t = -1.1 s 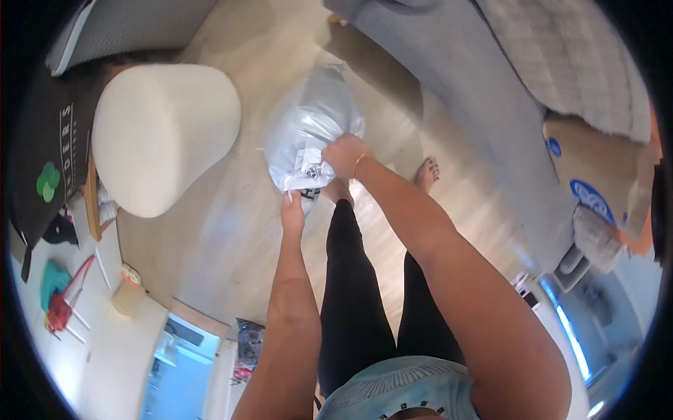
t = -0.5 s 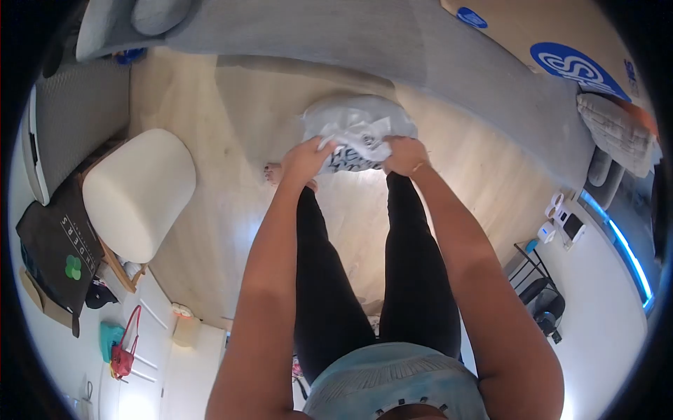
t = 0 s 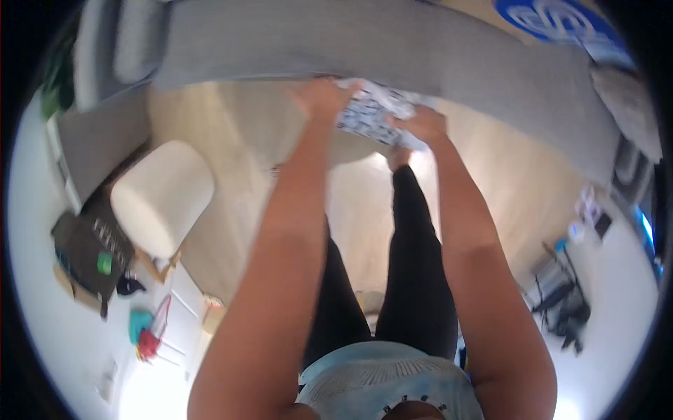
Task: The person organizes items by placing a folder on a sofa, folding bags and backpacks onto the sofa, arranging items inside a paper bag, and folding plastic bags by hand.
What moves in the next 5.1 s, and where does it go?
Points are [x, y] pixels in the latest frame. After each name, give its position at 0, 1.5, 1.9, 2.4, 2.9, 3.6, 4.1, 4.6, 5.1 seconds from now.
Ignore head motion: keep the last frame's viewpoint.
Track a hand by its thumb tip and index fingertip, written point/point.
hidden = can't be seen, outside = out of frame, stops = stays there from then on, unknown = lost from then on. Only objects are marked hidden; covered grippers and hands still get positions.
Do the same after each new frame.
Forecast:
white plastic bag with black lettering: [376, 111] [358, 103] stops
round cream ottoman: [162, 196] [162, 196] [160, 193] [196, 222] [275, 290] [277, 281] stops
blue plastic bag: [129, 78] [129, 78] [129, 78] [129, 78] [129, 78] [129, 78] [129, 66] [128, 90] [121, 200]
left hand: [364, 90]/[329, 79] [249, 275]/[256, 274] [159, 253]/[163, 254] [195, 275]/[200, 271] [260, 303]/[254, 308] [199, 224]/[204, 222] [150, 143]/[156, 141] [108, 118]/[113, 130] [99, 242]/[103, 229]
right hand: [388, 124]/[410, 115] [163, 201]/[157, 188] [115, 198]/[117, 178] [157, 239]/[158, 221] [263, 296]/[263, 286] [128, 118]/[121, 110] [128, 53]/[120, 49] [117, 119]/[120, 114] [84, 215]/[66, 174]

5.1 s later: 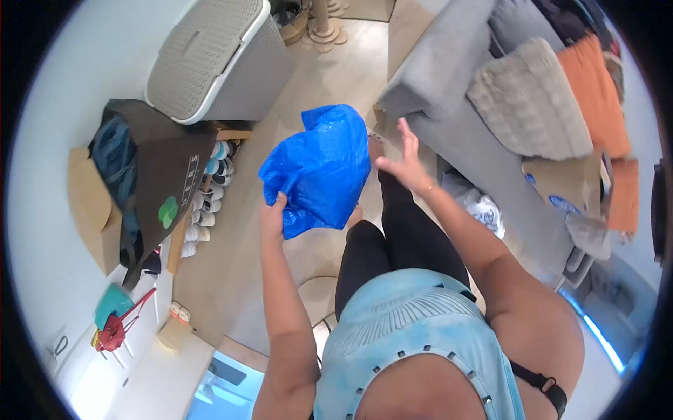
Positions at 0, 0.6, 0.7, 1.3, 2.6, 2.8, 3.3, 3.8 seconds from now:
blue plastic bag: [318, 170] [498, 317] [532, 326] [547, 371] outside outside outside outside
left hand: [284, 192]/[282, 181] [512, 320]/[514, 296] [549, 324]/[551, 305] [555, 374]/[554, 366] outside outside outside outside
right hand: [375, 163]/[404, 118] [523, 379]/[539, 328] [536, 372]/[561, 336] [541, 391]/[542, 380] outside outside outside outside

